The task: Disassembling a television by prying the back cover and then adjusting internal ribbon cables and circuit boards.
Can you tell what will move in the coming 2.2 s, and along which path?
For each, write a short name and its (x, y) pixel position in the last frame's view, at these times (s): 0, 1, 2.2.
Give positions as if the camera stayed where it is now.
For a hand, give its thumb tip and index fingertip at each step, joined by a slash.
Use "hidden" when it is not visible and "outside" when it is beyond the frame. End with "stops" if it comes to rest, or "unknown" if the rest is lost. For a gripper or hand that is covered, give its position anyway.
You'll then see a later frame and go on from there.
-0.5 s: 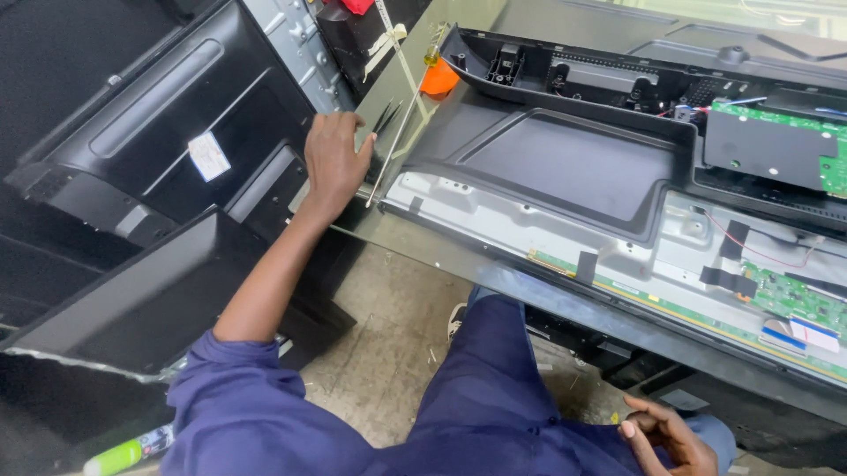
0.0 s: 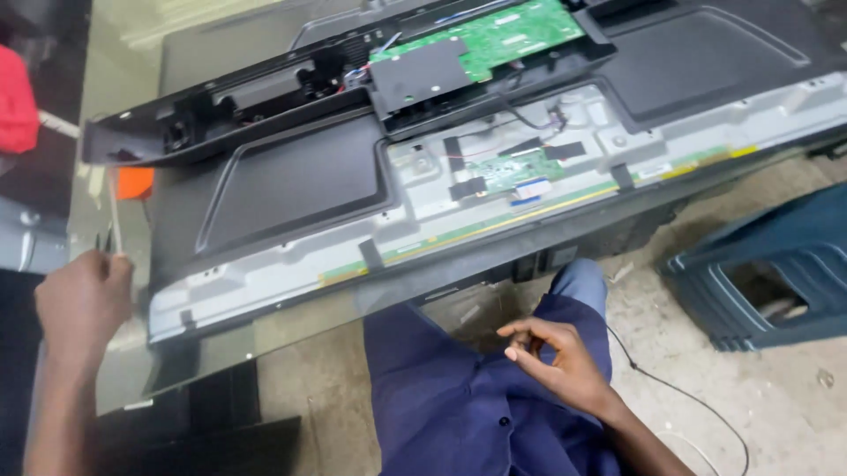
long screwdriver with yellow-black handle: (115, 222) (772, 423) (781, 331)
left hand: (114, 260)/(106, 289) (632, 362)/(604, 356) (711, 212)/(723, 222)
right hand: (506, 347)/(498, 335) outside outside

